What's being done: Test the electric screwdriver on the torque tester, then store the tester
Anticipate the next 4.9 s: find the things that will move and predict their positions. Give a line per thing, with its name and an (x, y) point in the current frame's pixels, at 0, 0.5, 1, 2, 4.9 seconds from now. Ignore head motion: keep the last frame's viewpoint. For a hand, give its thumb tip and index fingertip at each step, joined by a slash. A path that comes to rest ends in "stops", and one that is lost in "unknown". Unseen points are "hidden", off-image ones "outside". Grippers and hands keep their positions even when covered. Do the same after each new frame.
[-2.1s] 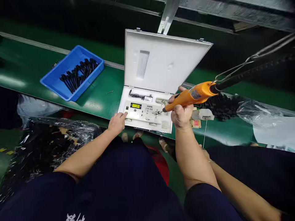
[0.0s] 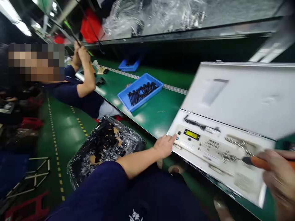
orange electric screwdriver: hidden hidden outside hidden (146, 84)
left hand: (171, 145)/(175, 135) (172, 145)/(176, 135) (169, 146)/(173, 136) (191, 151)/(188, 135) (143, 84)/(148, 85)

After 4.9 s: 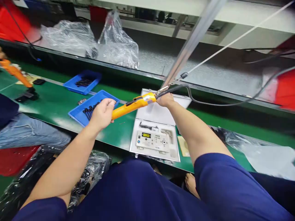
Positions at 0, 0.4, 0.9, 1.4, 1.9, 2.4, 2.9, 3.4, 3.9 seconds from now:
orange electric screwdriver: (131, 106) (133, 105) (137, 106) (199, 128) (223, 130) (250, 132) (284, 135) stops
left hand: (113, 102)/(115, 103) (113, 99)/(113, 100) (119, 100)/(119, 101) (151, 129)/(150, 131) (148, 136)/(149, 134) (142, 135)/(142, 135) (151, 144)/(151, 140) (122, 127)/(121, 128) (122, 125)/(120, 123)
right hand: (153, 98)/(158, 91) (158, 103)/(162, 94) (139, 155)/(138, 146) (159, 132)/(161, 129) (202, 131)/(206, 132) unknown

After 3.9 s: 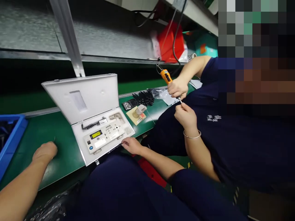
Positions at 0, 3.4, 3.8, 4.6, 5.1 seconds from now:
torque tester in open white case: (96, 117) (101, 113) (98, 120) outside outside
left hand: (58, 145)/(52, 146) (88, 163)/(93, 168) (85, 174)/(91, 176) outside unknown
right hand: (123, 145)/(121, 145) (114, 104)/(116, 107) (110, 107)/(112, 109) (4, 132)/(18, 133) outside

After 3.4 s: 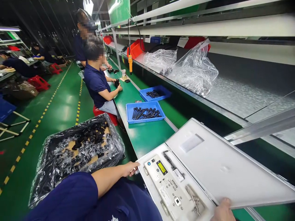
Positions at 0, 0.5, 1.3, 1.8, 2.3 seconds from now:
torque tester in open white case: (194, 172) (184, 168) (138, 113) (126, 101) (127, 98)
left hand: (140, 164)/(137, 170) (134, 163)/(132, 168) (105, 118)/(104, 123) unknown
right hand: (225, 197)/(220, 201) (213, 187)/(211, 192) (159, 117)/(158, 121) (140, 102)/(139, 106) unknown

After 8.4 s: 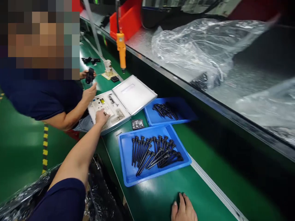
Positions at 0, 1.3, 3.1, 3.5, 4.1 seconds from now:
blue tray with many black rods: (153, 152) (150, 151) (183, 179) (197, 211) outside
blue tray with fewer black rods: (170, 111) (170, 111) hidden hidden (167, 127)
left hand: (109, 115)/(105, 110) (129, 144)/(127, 135) unknown

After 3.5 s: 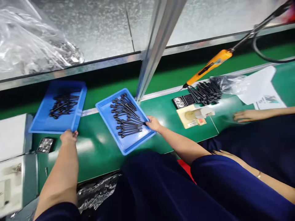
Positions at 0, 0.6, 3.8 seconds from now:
blue tray with many black rods: (126, 120) (130, 120) (67, 191)
blue tray with fewer black rods: hidden (67, 113) (116, 117)
right hand: (145, 122)/(142, 121) (149, 120)/(147, 118) (134, 135)/(133, 137)

